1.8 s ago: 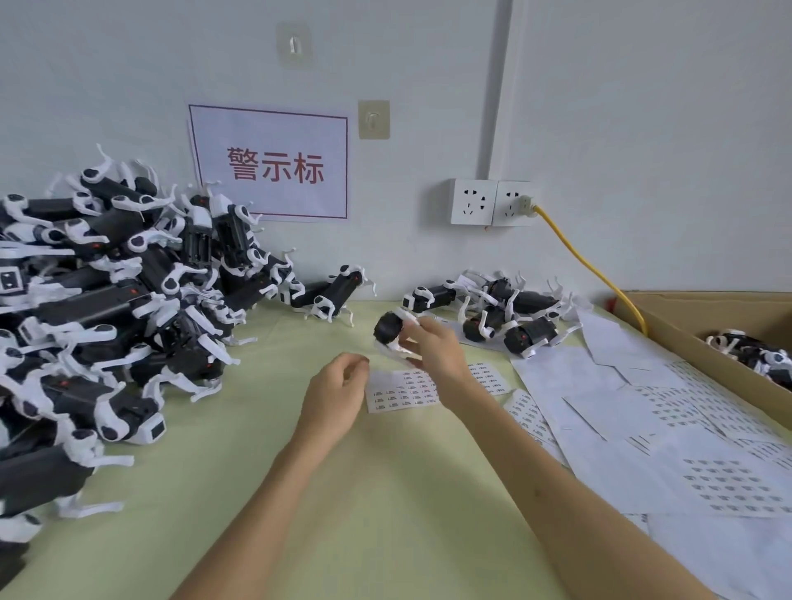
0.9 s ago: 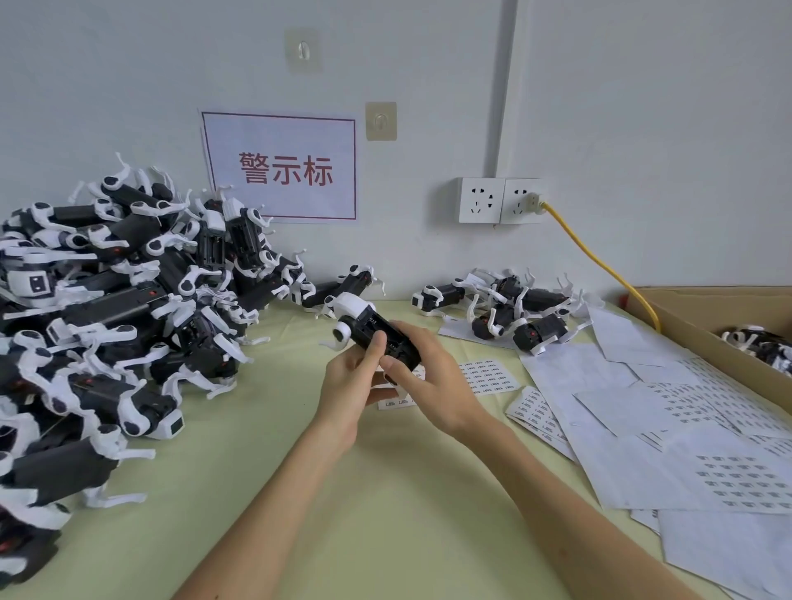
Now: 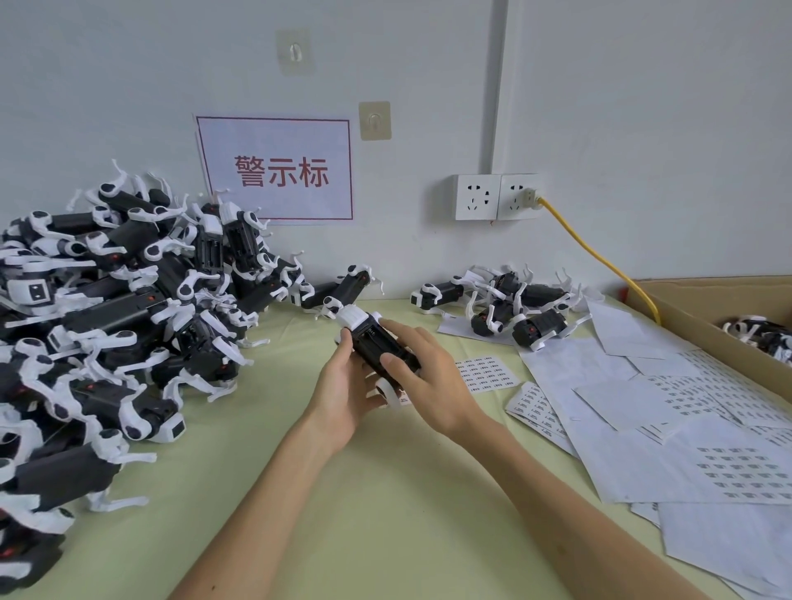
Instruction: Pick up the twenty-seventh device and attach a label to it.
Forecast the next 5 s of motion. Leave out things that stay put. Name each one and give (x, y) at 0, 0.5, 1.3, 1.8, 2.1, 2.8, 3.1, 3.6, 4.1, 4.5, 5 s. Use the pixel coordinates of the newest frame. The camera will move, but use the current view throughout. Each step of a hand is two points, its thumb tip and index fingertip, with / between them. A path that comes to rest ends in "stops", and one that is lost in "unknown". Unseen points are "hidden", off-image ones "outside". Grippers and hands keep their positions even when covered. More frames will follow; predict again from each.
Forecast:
black and white robot dog toy: (377, 345) (388, 344) (326, 334) (318, 352) (323, 359) (340, 351) (343, 348) (343, 349) (343, 350) (342, 349) (350, 348)
white label sheet: (479, 376) (479, 376) (479, 376) (423, 373) (404, 357) (377, 351) (381, 351) (384, 352) (383, 354) (387, 354) (389, 341)
left hand: (345, 329)/(393, 335) (375, 334)/(416, 338) (331, 329)/(340, 331) (330, 326)/(347, 338) (362, 344)/(358, 366) (364, 338)/(366, 349) (365, 340)/(372, 355) (368, 341)/(371, 352) (366, 338)/(375, 353) (367, 338)/(382, 356) (373, 339)/(374, 360)
right hand: (387, 355)/(378, 323) (400, 339)/(386, 322) (407, 376)/(405, 347) (404, 372)/(399, 355) (403, 358)/(393, 339) (389, 352)/(390, 347) (389, 356)/(401, 355) (392, 356)/(407, 359) (392, 356)/(402, 357) (395, 355)/(410, 360) (403, 353)/(409, 353)

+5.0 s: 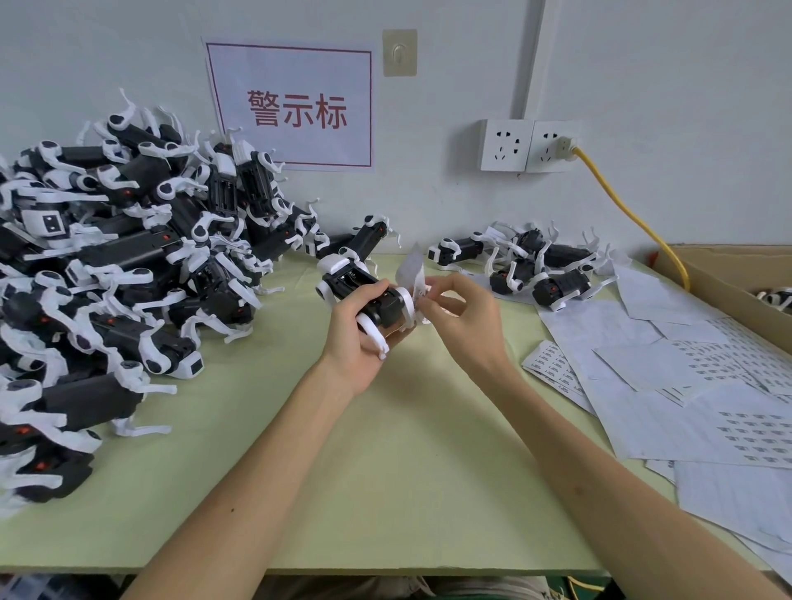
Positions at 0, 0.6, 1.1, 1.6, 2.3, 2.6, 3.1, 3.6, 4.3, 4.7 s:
black and white robot dog toy: (368, 294) (337, 279) (349, 280) (358, 280) (369, 280) (371, 285) (399, 256) (409, 313) (398, 294) (400, 297)
white label sheet: (413, 282) (425, 329) stops
small sticker label: hidden (416, 270) (416, 272) (425, 281) (426, 286) hidden hidden hidden (421, 286) (420, 284)
left hand: (391, 286)/(392, 307) (358, 264)/(378, 270) (371, 266)/(380, 274) (388, 275)/(395, 288) (402, 279)/(408, 301) (367, 262)/(401, 290) (384, 282)/(408, 287) (397, 284)/(427, 311) (388, 276)/(420, 294) (396, 281)/(413, 290)
right hand: (421, 303)/(428, 303) (439, 291)/(417, 278) (438, 291)/(418, 281) (435, 285)/(428, 287) (429, 288)/(430, 295) (399, 305)/(424, 257) (429, 273)/(459, 249) (446, 263)/(444, 262) (424, 287)/(425, 292) (424, 283)/(423, 291)

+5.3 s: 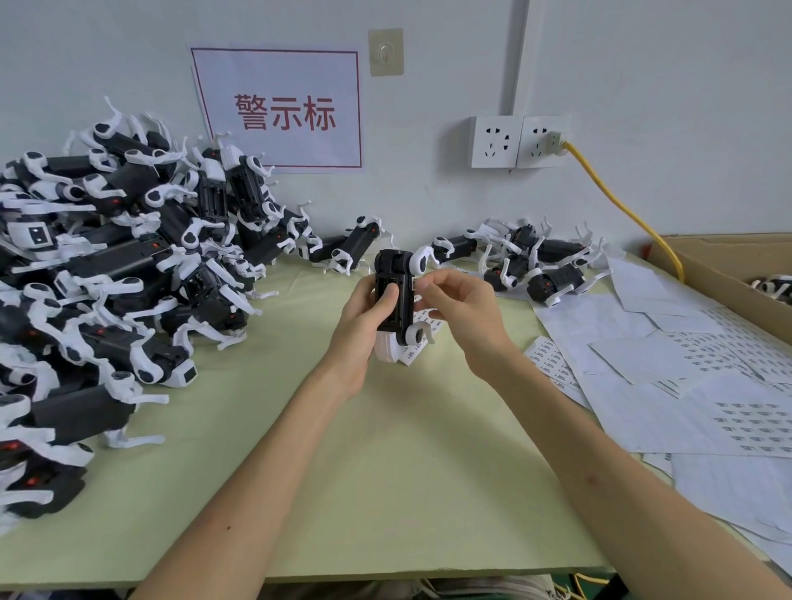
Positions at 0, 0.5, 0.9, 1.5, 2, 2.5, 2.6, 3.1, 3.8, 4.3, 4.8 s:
left hand: (392, 289)/(399, 287) (394, 289)/(398, 283) (394, 289)/(398, 282) (395, 289)/(400, 285) (395, 290)/(398, 284) (395, 287)/(411, 288) (390, 284)/(421, 289) (389, 281)/(424, 288) (392, 283)/(425, 290) (390, 284)/(423, 291) (388, 284)/(419, 295)
right hand: (419, 284)/(416, 291) (418, 285)/(413, 291) (418, 285)/(414, 291) (418, 284)/(415, 291) (419, 284)/(416, 292) (414, 285)/(437, 305) (416, 285)/(432, 302) (408, 284)/(421, 308) stops

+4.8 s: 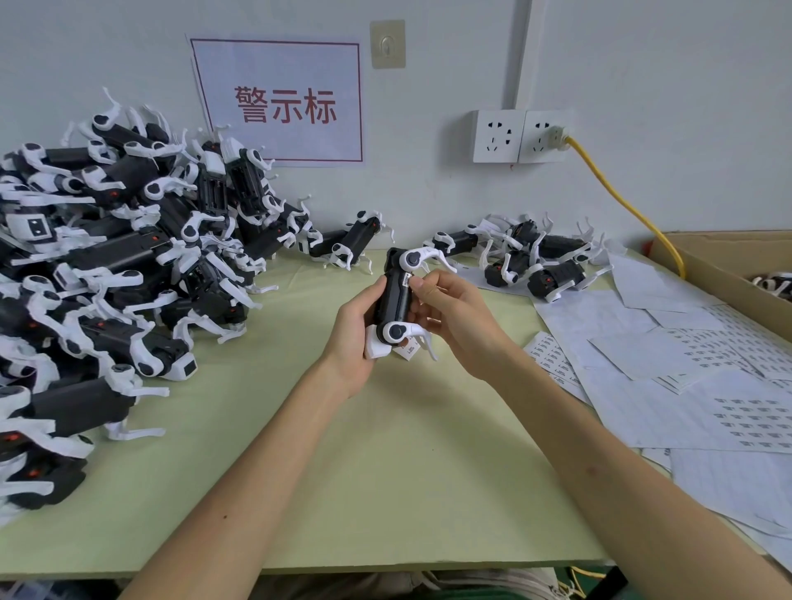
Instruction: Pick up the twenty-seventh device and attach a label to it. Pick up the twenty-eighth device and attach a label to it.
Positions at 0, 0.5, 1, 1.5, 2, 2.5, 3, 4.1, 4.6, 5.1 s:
black and white robot dog toy: (395, 299) (397, 309) (399, 308) (400, 301) (420, 295) (456, 273) hidden hidden hidden hidden
black and white robot dog toy: (217, 307) (217, 307) (217, 307) (217, 307) (217, 307) (217, 307) (217, 307) (217, 307) (212, 310) (357, 265)
left hand: (388, 278)/(419, 290) (394, 283)/(422, 293) (396, 288)/(424, 298) (411, 293)/(426, 299) (379, 289)/(399, 297) (380, 299)/(398, 305) (383, 303)/(399, 307) unknown
right hand: (409, 283)/(424, 302) (404, 284)/(420, 307) (413, 284)/(426, 303) (445, 300)/(425, 257) (434, 309)/(434, 279) (461, 279)/(452, 282) (689, 240)/(670, 229) (237, 320)/(230, 264) (212, 331)/(219, 289) (350, 251)/(351, 263)

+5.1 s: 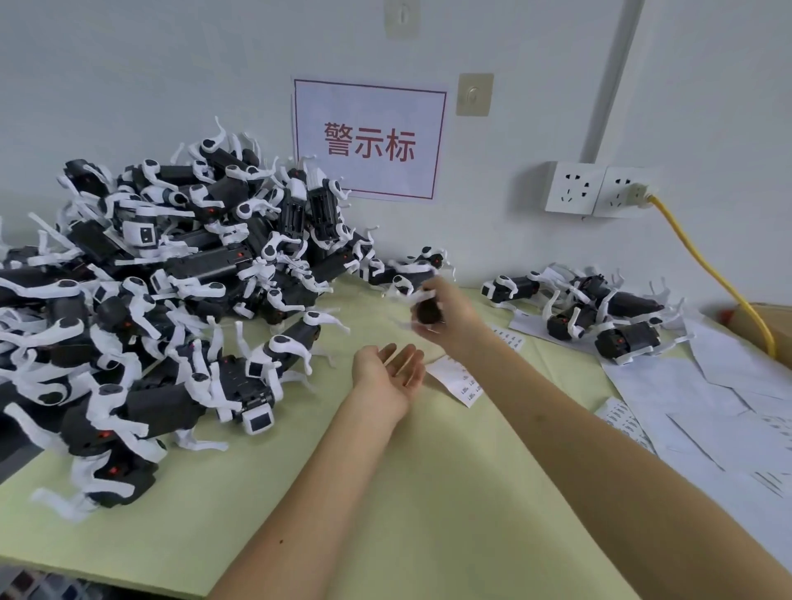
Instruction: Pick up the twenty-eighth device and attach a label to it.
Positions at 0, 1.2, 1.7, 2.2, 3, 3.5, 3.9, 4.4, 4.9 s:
black and white robot dog toy: (421, 301) (468, 340) (485, 325) (497, 333) (518, 337) (501, 352) (519, 348) (476, 384) (486, 391)
white label sheet: (470, 370) (470, 370) (470, 370) (470, 370) (469, 365) (445, 344) (454, 348) (441, 319) (473, 300)
left hand: (380, 352)/(401, 349) (436, 304)/(456, 319) (424, 315)/(444, 323) (471, 318)/(487, 318) (458, 387)/(427, 366) (429, 363)/(429, 355) (426, 342)/(431, 338) (392, 309)/(418, 299) (406, 290)/(441, 281)
right hand: (420, 287)/(418, 299) (498, 343)/(472, 339) (503, 333)/(504, 331) (501, 327)/(506, 302) (535, 333)/(520, 309) (518, 343)/(509, 338) (532, 342)/(526, 337) (500, 358)/(483, 364) (509, 322)/(485, 306)

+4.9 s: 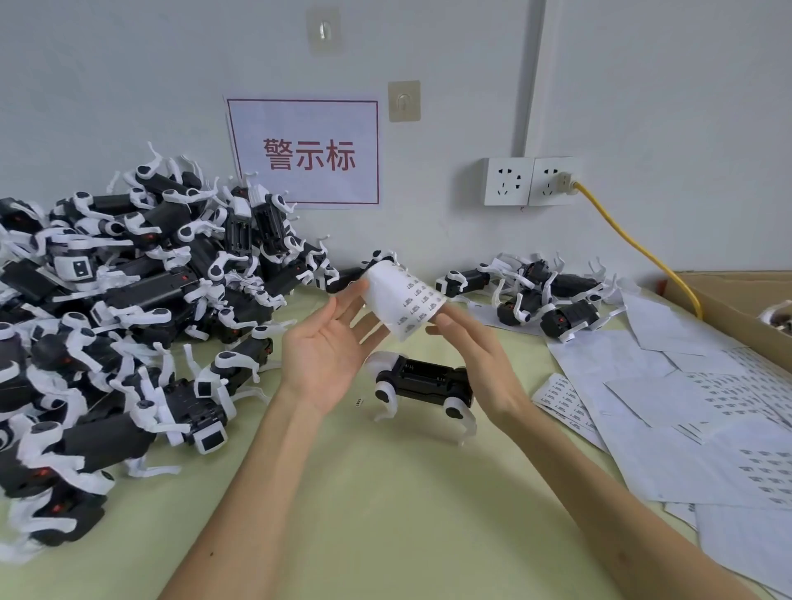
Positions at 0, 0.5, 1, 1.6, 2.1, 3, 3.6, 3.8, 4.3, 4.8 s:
white label sheet: (403, 298) (431, 325) (428, 297) (457, 258) (446, 334) (427, 348) stops
small sticker label: hidden hidden hidden hidden (437, 310) (430, 317) (434, 323) (430, 314) (441, 320) (464, 304)
left hand: (342, 296)/(372, 283) (392, 306)/(407, 318) (401, 323)/(406, 299) (428, 320)/(436, 308) (424, 332)/(438, 315) (421, 320)/(429, 314) (427, 330)/(431, 333) (425, 323)/(431, 323) (424, 331)/(438, 321) (434, 384)/(451, 367)
right hand: (439, 315)/(415, 302) (457, 335)/(444, 327) (450, 324)/(461, 290) (429, 320)/(436, 304) (449, 315)/(445, 313) (445, 326)/(438, 299) (442, 327)/(435, 300) (438, 323)/(431, 312) (447, 316)/(443, 317) (476, 310)/(460, 300)

